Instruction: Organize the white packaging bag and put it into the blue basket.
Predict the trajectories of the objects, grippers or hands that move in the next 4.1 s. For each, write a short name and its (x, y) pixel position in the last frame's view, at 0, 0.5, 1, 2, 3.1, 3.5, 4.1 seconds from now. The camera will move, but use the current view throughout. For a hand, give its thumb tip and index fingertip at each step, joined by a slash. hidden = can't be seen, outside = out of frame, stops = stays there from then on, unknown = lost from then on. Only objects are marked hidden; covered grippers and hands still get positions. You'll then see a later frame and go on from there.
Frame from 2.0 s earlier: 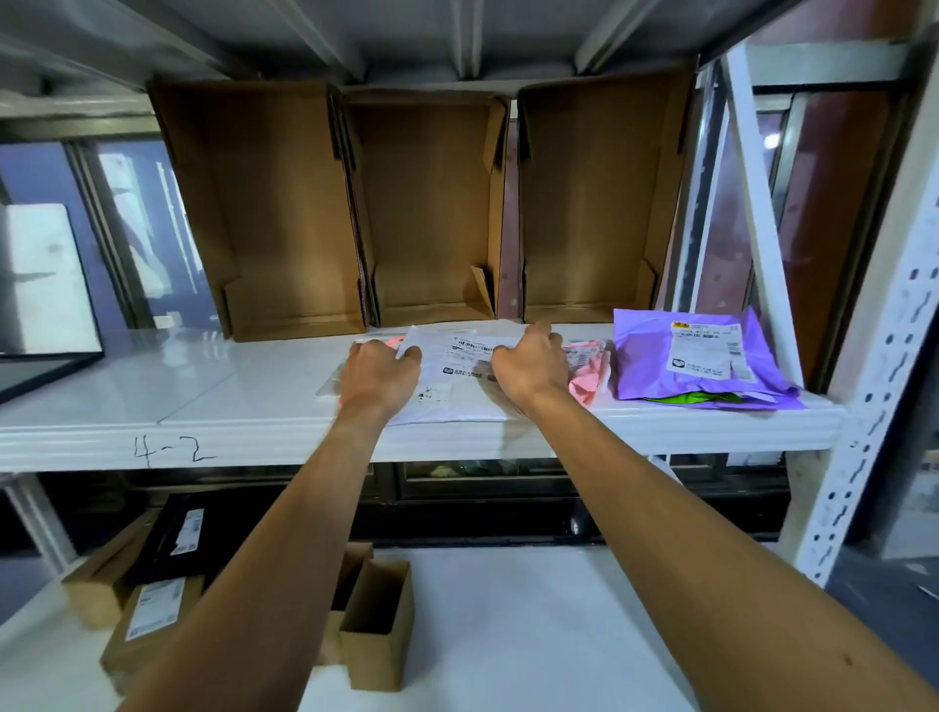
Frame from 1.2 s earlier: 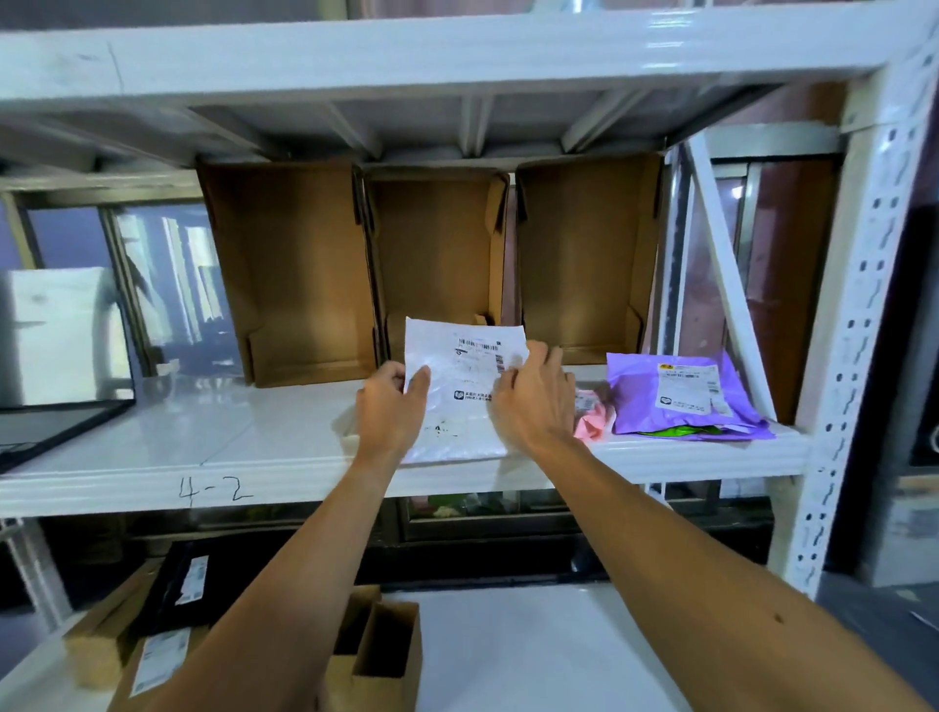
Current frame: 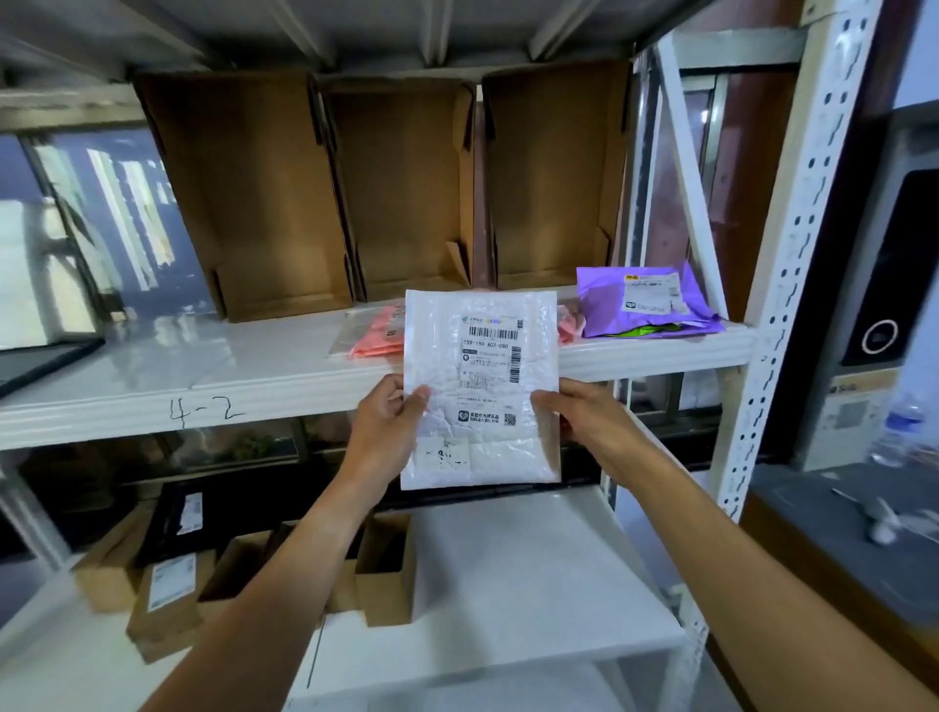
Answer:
white bubble mailer: (481, 389) (522, 489) (556, 587) outside outside outside outside
left hand: (425, 385)/(429, 390) (461, 493)/(469, 497) (500, 588)/(506, 597) outside outside outside outside
right hand: (534, 398)/(523, 392) (578, 501)/(563, 496) (616, 616)/(609, 625) outside outside outside outside

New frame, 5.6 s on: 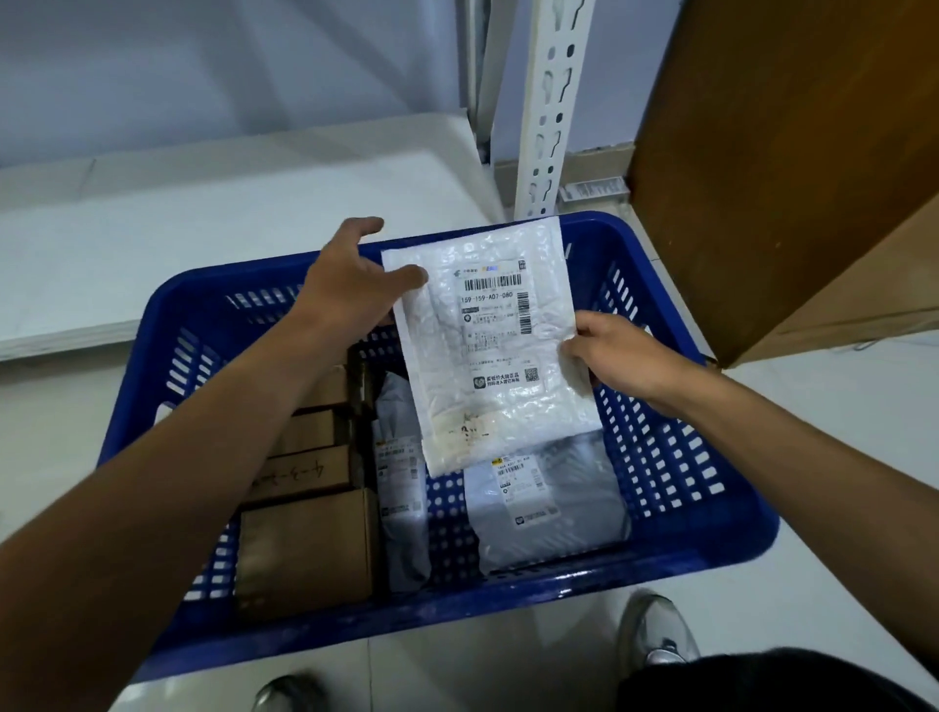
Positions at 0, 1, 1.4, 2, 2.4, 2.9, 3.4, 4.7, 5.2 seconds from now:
white bubble mailer: (491, 345) (506, 449) (543, 490) (538, 505) (542, 514) (544, 518) (545, 513) (528, 488) (528, 488)
left hand: (423, 267)/(387, 225) (444, 429)/(445, 431) (475, 487)/(467, 500) (464, 509)/(454, 533) (517, 530)/(521, 481) (506, 560)/(516, 474) (505, 562)/(520, 475) (254, 159)/(271, 141) unknown
right hand: (573, 351)/(553, 356) (583, 410)/(580, 415) (590, 435)/(595, 412) (593, 449)/(593, 433) (561, 527)/(537, 457) (576, 544)/(545, 464) (577, 544)/(550, 458) (342, 175)/(368, 133) unknown

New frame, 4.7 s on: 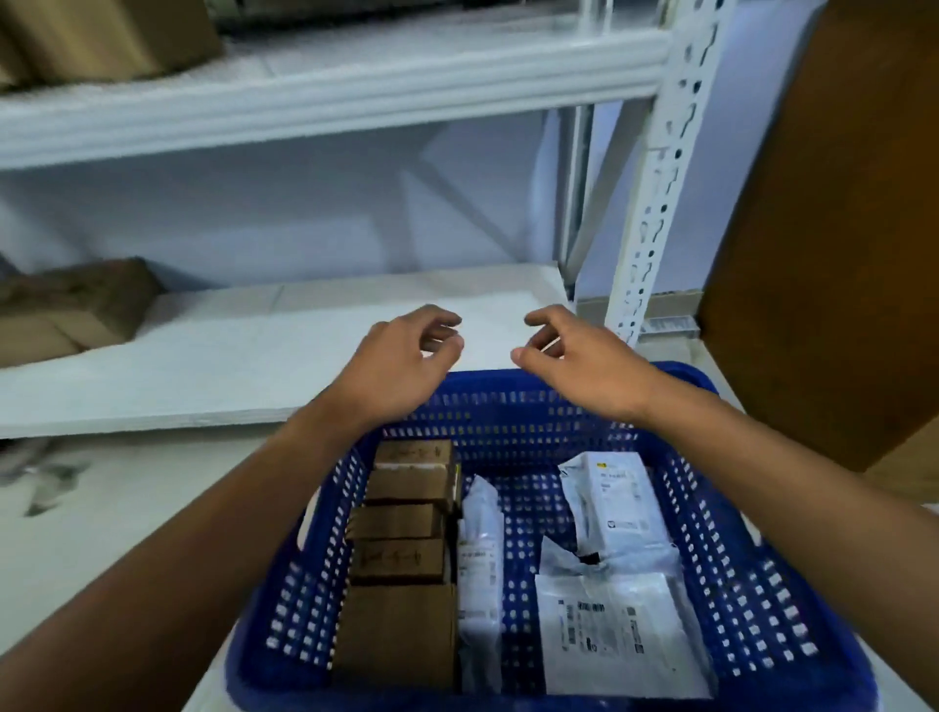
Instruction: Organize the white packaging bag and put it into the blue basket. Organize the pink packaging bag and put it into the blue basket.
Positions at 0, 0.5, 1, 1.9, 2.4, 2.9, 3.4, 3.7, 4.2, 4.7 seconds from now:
left hand: (460, 335)/(464, 321) outside unknown
right hand: (510, 347)/(521, 316) outside unknown

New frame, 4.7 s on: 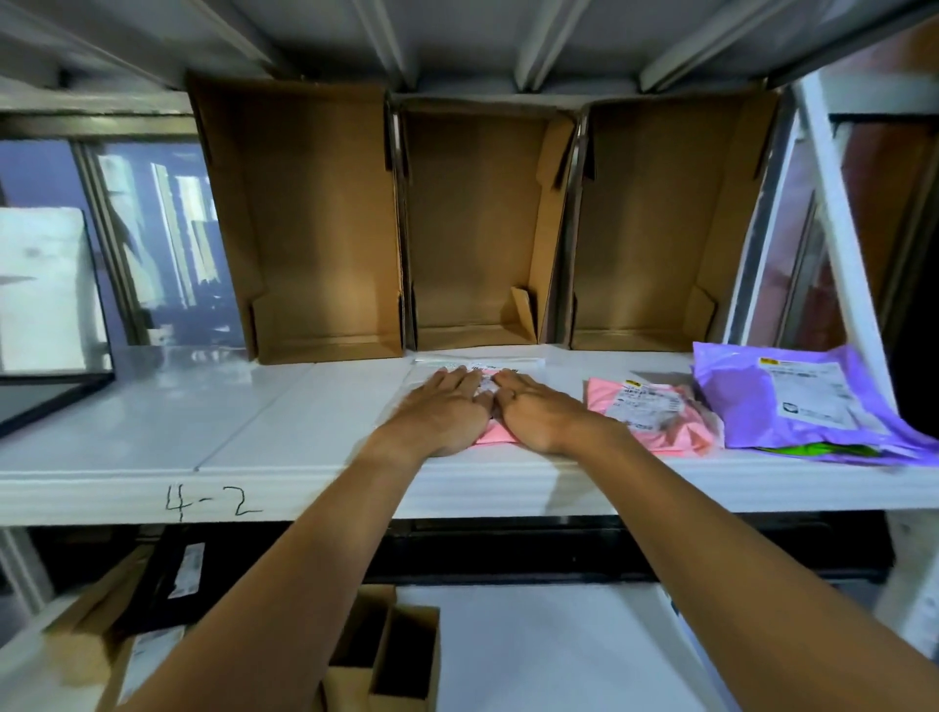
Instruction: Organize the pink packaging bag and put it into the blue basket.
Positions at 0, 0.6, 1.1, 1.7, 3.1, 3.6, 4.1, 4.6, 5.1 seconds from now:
pink packaging bag: (494, 411) (493, 392) (527, 387) (714, 481) outside outside outside outside outside
left hand: (486, 404)/(476, 385) (457, 373)/(462, 379) (496, 380)/(504, 369) (653, 476)/(655, 455) outside outside outside outside outside
right hand: (498, 398)/(494, 384) (516, 374)/(522, 354) (558, 383)/(575, 338) (755, 461)/(739, 445) outside outside outside outside outside

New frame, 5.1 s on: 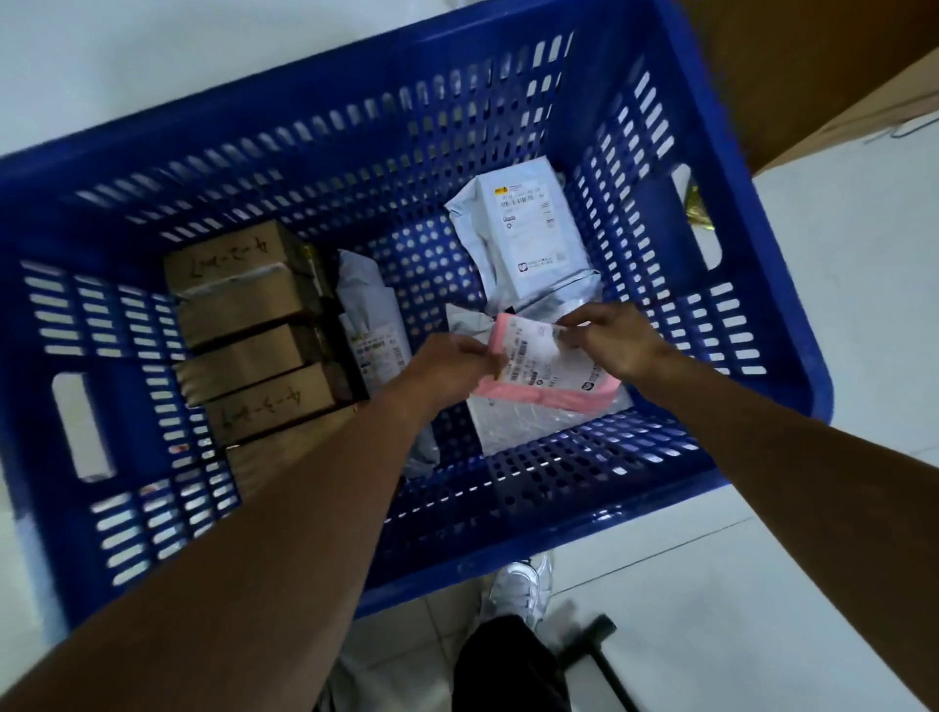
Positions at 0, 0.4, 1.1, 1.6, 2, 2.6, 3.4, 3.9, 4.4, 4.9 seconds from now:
pink packaging bag: (546, 364) (534, 361) (531, 233) (529, 188) (537, 174) (525, 182) (483, 20) hidden hidden hidden
left hand: (509, 359)/(503, 366) (508, 378)/(507, 380) (515, 246)/(508, 255) (498, 251)/(493, 204) (546, 256)/(530, 190) (543, 247)/(518, 195) (477, 205)/(459, 159) outside unknown
right hand: (564, 331)/(553, 325) (544, 329)/(537, 330) (556, 236)/(558, 246) (558, 243)/(569, 209) (545, 249)/(548, 189) (527, 222)/(537, 182) (512, 198)/(522, 162) outside unknown

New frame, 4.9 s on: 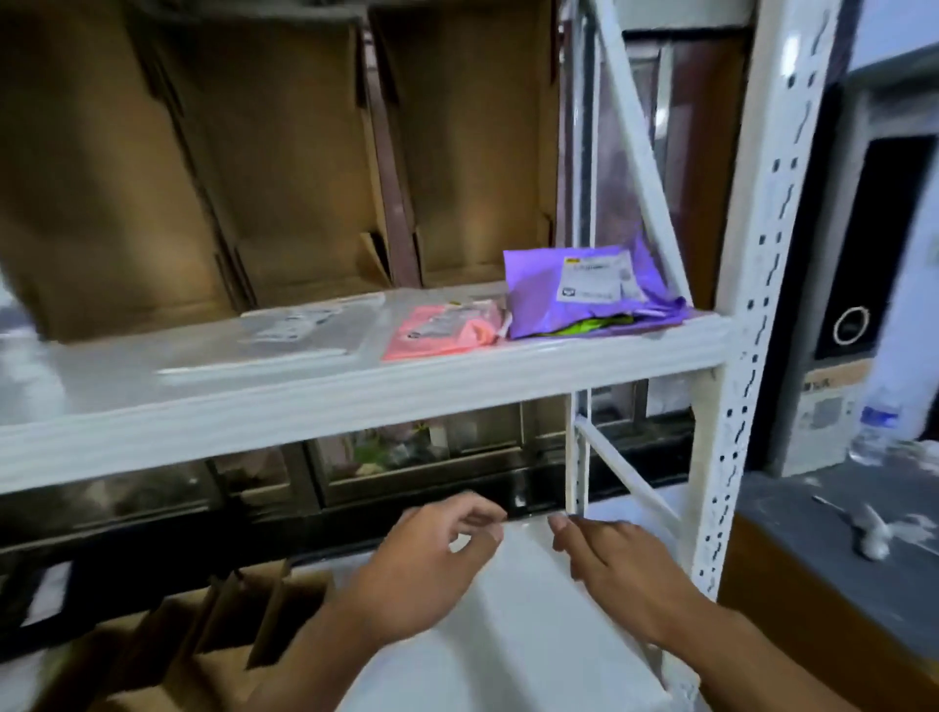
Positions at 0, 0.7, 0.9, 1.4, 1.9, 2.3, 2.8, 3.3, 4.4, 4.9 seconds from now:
crumpled pink packaging bag: (446, 329) (446, 329) (446, 329) (444, 338) (419, 344) (418, 340) (421, 341) (422, 341) (420, 333) (415, 336)
left hand: (501, 524)/(513, 518) (251, 301)/(273, 308) (230, 311)/(250, 322) (298, 319)/(309, 312) (378, 317)/(396, 315) (417, 339)/(417, 332) (425, 340)/(422, 303) (423, 341)/(417, 330) (403, 335)/(399, 328) (402, 339)/(405, 323)
right hand: (556, 515)/(563, 555) (394, 315)/(407, 364) (354, 304)/(368, 351) (407, 313)/(423, 316) (387, 334)/(394, 347) (413, 320)/(401, 309) (392, 307)/(394, 343) (406, 331)/(417, 344) (423, 324)/(425, 347) (420, 336)/(429, 349)

